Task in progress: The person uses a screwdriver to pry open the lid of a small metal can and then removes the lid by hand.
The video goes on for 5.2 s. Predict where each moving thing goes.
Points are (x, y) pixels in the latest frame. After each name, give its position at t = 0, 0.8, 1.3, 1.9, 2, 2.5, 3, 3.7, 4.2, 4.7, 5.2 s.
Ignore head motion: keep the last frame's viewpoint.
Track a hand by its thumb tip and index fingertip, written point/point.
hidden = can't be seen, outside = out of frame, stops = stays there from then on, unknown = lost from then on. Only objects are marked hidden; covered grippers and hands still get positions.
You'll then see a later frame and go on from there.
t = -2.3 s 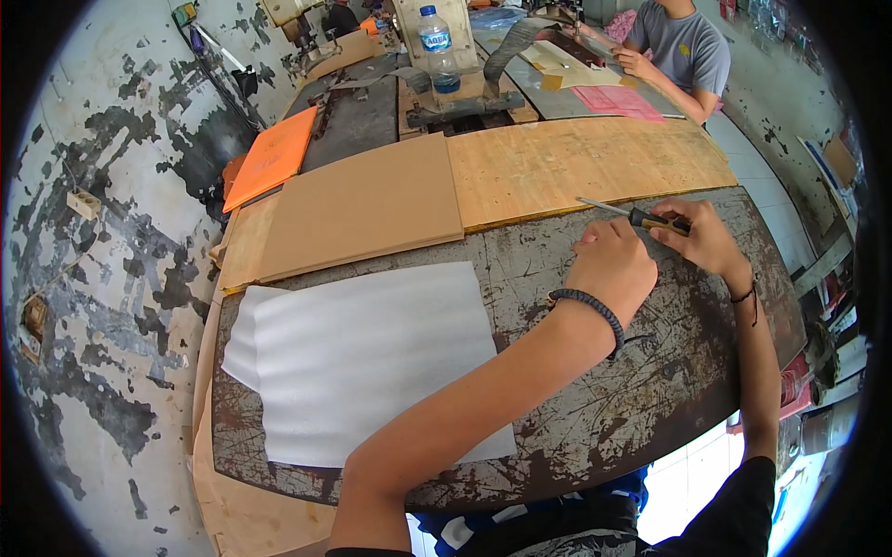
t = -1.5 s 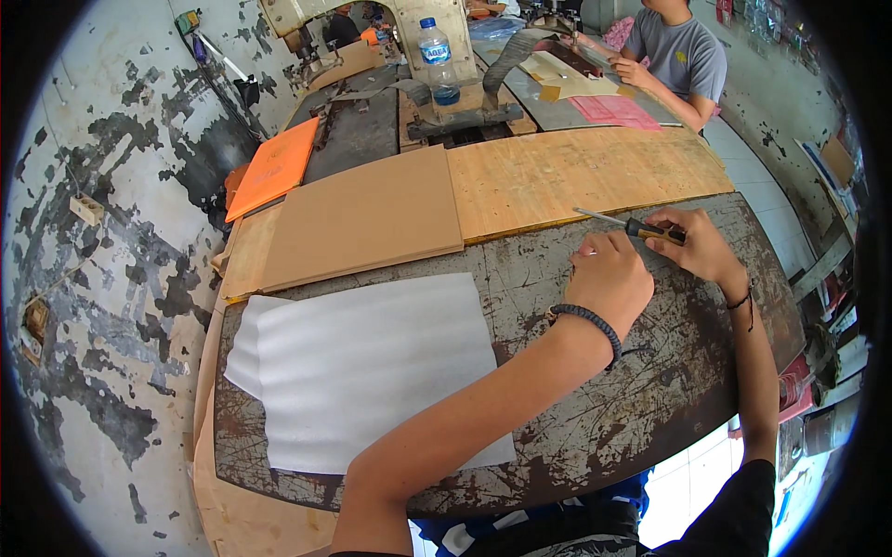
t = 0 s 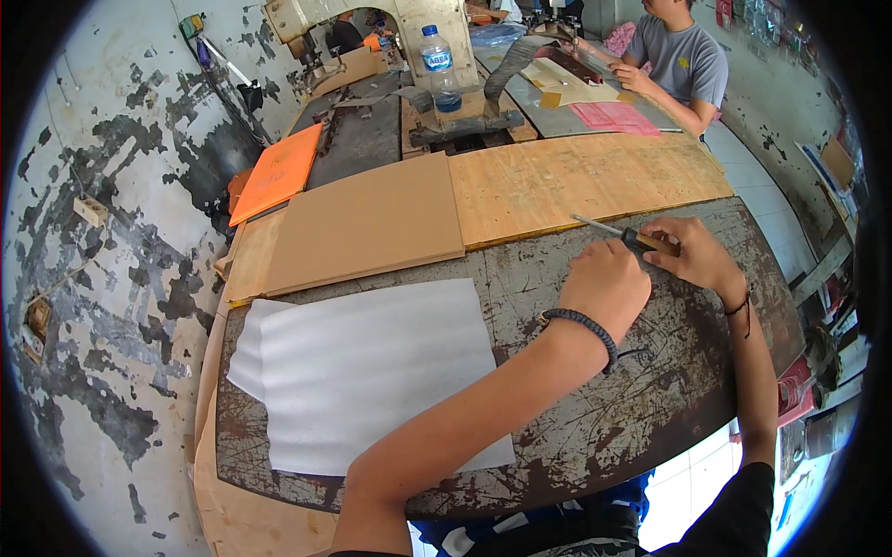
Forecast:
left hand: (598, 297)/(601, 281) (596, 298)/(597, 282) (597, 302)/(598, 279) (609, 306)/(599, 282) (610, 306)/(597, 282) (609, 306)/(599, 281) (607, 305)/(601, 273) (636, 283)/(616, 268) (638, 283)/(622, 273) (640, 290)/(625, 280) (631, 300)/(622, 286)
right hand: (651, 258)/(649, 234) (652, 250)/(647, 232) (644, 264)/(640, 254) (635, 280)/(623, 270) (639, 277)/(626, 269) (633, 280)/(620, 265) (634, 280)/(625, 269) (609, 331)/(600, 291) (604, 324)/(601, 294) (603, 324)/(595, 284) (610, 313)/(597, 288)

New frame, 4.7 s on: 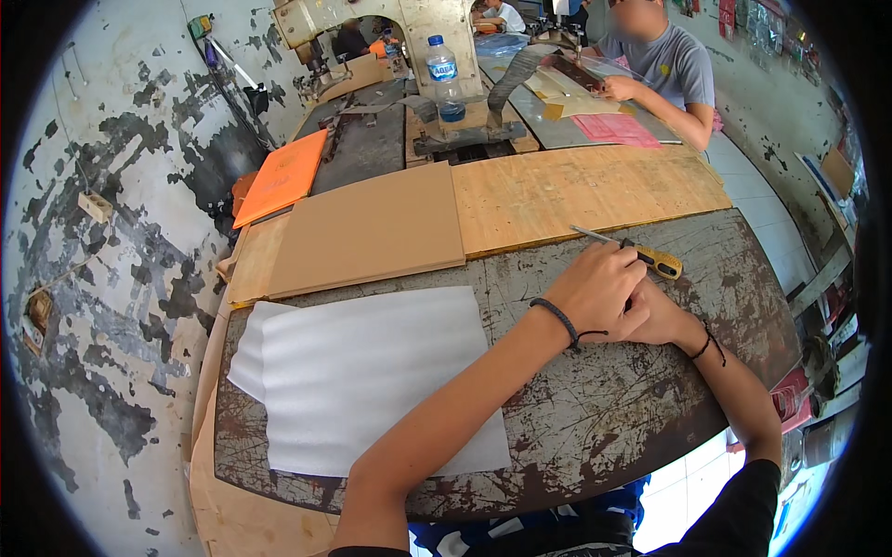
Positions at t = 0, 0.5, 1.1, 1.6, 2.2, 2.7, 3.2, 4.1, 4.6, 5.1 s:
screwdriver with yellow and black handle: (630, 246) (630, 246) (630, 246) (630, 246) (626, 248) (663, 229) (679, 281) (676, 307) (667, 326) (636, 348)
small yellow and red metal can: hidden (613, 313) (616, 309) (611, 302) (581, 303) (571, 298) (565, 294) (577, 291) (582, 291) (583, 288)
round silver can lid: hidden hidden hidden (610, 301) (582, 294) (572, 289) (564, 285) (578, 283) stops
left hand: (635, 300)/(620, 290) (626, 310)/(617, 296) (629, 305)/(618, 295) (621, 324)/(610, 279) (575, 325)/(598, 284) (565, 326)/(587, 280) (561, 333)/(584, 287) (574, 335)/(587, 288) (581, 338)/(594, 288) (582, 338)/(589, 287)
right hand: (599, 333)/(592, 294) (606, 322)/(594, 298) (602, 335)/(594, 298) (587, 343)/(585, 291) (630, 273)/(632, 238) (663, 250)/(661, 232) (686, 299)/(677, 268) (685, 306)/(681, 299) (683, 327)/(654, 312) (650, 366)/(629, 337)

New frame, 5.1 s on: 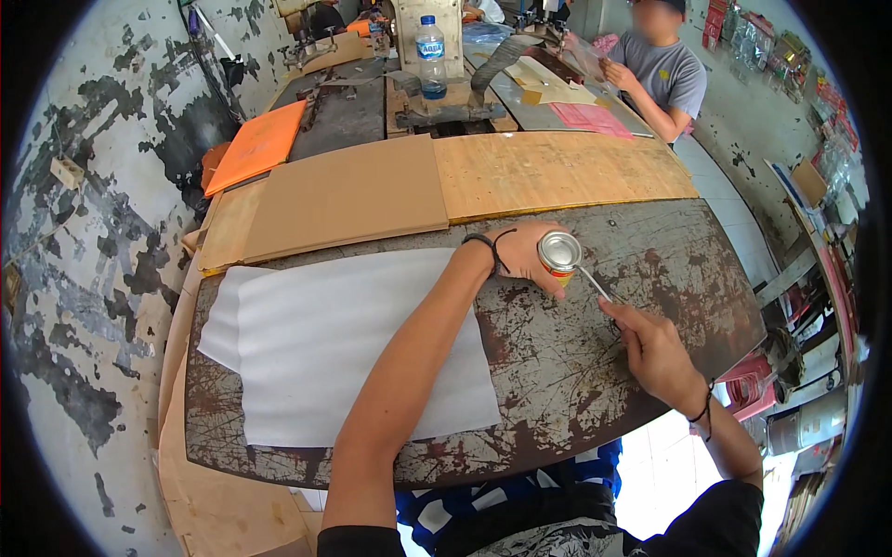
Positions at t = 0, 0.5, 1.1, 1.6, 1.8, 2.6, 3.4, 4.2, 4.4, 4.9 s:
screwdriver with yellow and black handle: (613, 308) (626, 297) (604, 304) (629, 292) (626, 296) (627, 297) (620, 298) (597, 315) (615, 308) (611, 314)
right hand: (626, 327)/(606, 299) (634, 306)/(612, 278) (604, 335)/(596, 290) (633, 304)/(614, 279) (627, 309)/(608, 281) (630, 315)/(611, 286) (624, 319)/(605, 287) (597, 341)/(590, 297) (614, 331)/(604, 291) (602, 341)/(596, 296)

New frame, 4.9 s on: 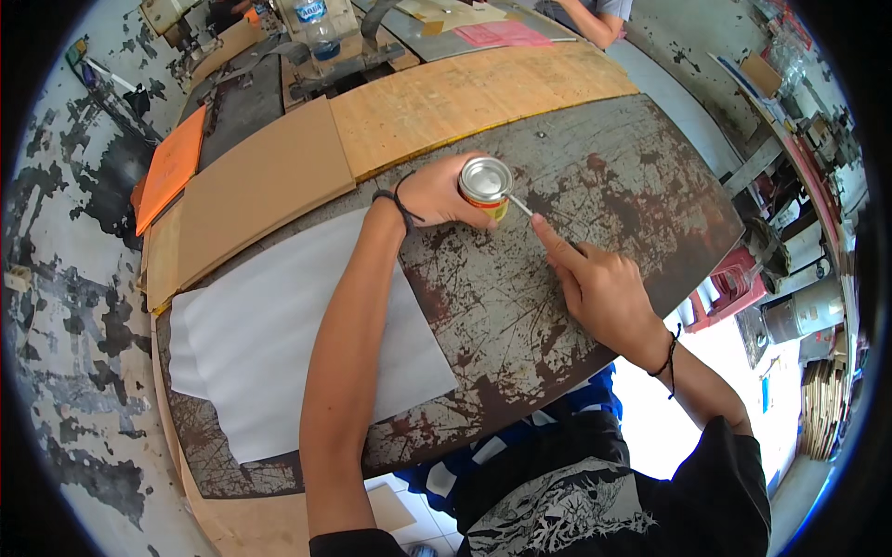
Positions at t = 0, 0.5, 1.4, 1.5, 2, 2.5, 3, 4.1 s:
screwdriver with yellow and black handle: (557, 235) (575, 219) (788, 275) (808, 276) (775, 353) (701, 399) (643, 387) (605, 388)
small yellow and red metal can: (486, 188) (478, 184) (541, 165) (549, 157) (529, 252) (513, 327) (510, 329) (496, 343)
round silver can lid: (485, 178) (475, 175) (546, 140) (552, 131) (528, 233) (511, 320) (508, 322) (494, 337)
white foam sheet: (307, 334) (307, 334) (307, 334) (301, 337) (289, 359) (304, 366) stops
left hand: (491, 230)/(503, 182) (490, 225)/(489, 175) (557, 209)/(556, 144) (569, 200)/(567, 137) (572, 281)/(544, 229) (554, 331)/(519, 296) (553, 329)/(512, 298) (534, 338)/(479, 309)
right hand: (556, 266)/(536, 218) (572, 231)/(542, 202) (668, 256)/(644, 203) (685, 246)/(659, 197) (667, 301)/(636, 272) (646, 354)/(608, 329) (610, 364)/(583, 327) (614, 375)/(573, 345)

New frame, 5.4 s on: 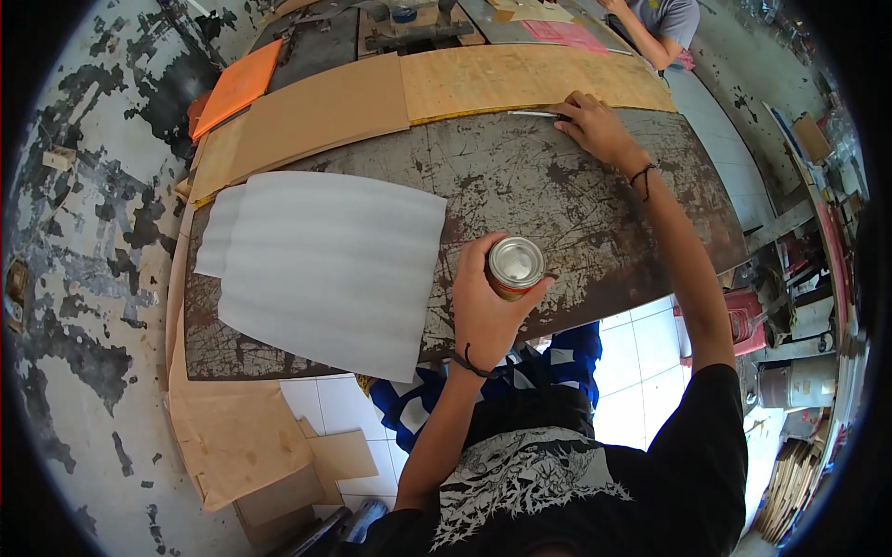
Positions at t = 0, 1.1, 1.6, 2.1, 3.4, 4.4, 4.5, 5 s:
screwdriver with yellow and black handle: (562, 117) (511, 222) stops
small yellow and red metal can: (514, 269) hidden hidden hidden hidden hidden hidden (551, 298)
left hand: (546, 281)/(503, 239) (537, 282)/(518, 254) (554, 304)/(526, 268) (554, 306)/(520, 262) (558, 302)/(521, 258) (560, 308)/(528, 261) stops
right hand: (557, 122)/(552, 105) (496, 271)/(503, 257) (487, 262)/(501, 253) (491, 276)/(501, 261) (491, 266)/(510, 261) (496, 260)/(512, 259) stops

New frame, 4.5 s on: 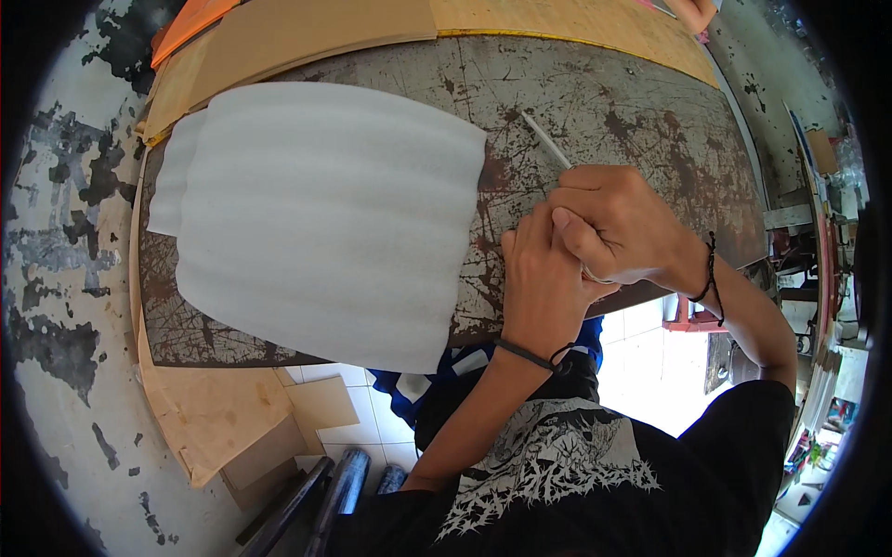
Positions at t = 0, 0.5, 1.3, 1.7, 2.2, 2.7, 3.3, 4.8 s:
small yellow and red metal can: hidden (602, 271) (591, 249) (576, 243) (578, 245) (573, 256) (571, 270) (564, 220)
round silver can lid: hidden hidden (688, 217) (610, 85) (562, 16) (551, 15) (549, 14) (568, 38)
left hand: (607, 281)/(584, 223) (608, 280)/(588, 220) (604, 273)/(576, 223) (598, 261)/(571, 224) (600, 261)/(572, 221) (595, 272)/(564, 221) (593, 285)/(560, 231) (590, 269)/(494, 182)
right hand: (564, 222)/(578, 221) (569, 220)/(584, 224) (707, 138)/(692, 174) (608, 32)/(611, 63) (546, 19)/(558, 8) (549, 28)/outside (551, 33)/outside (581, 51)/(578, 29)

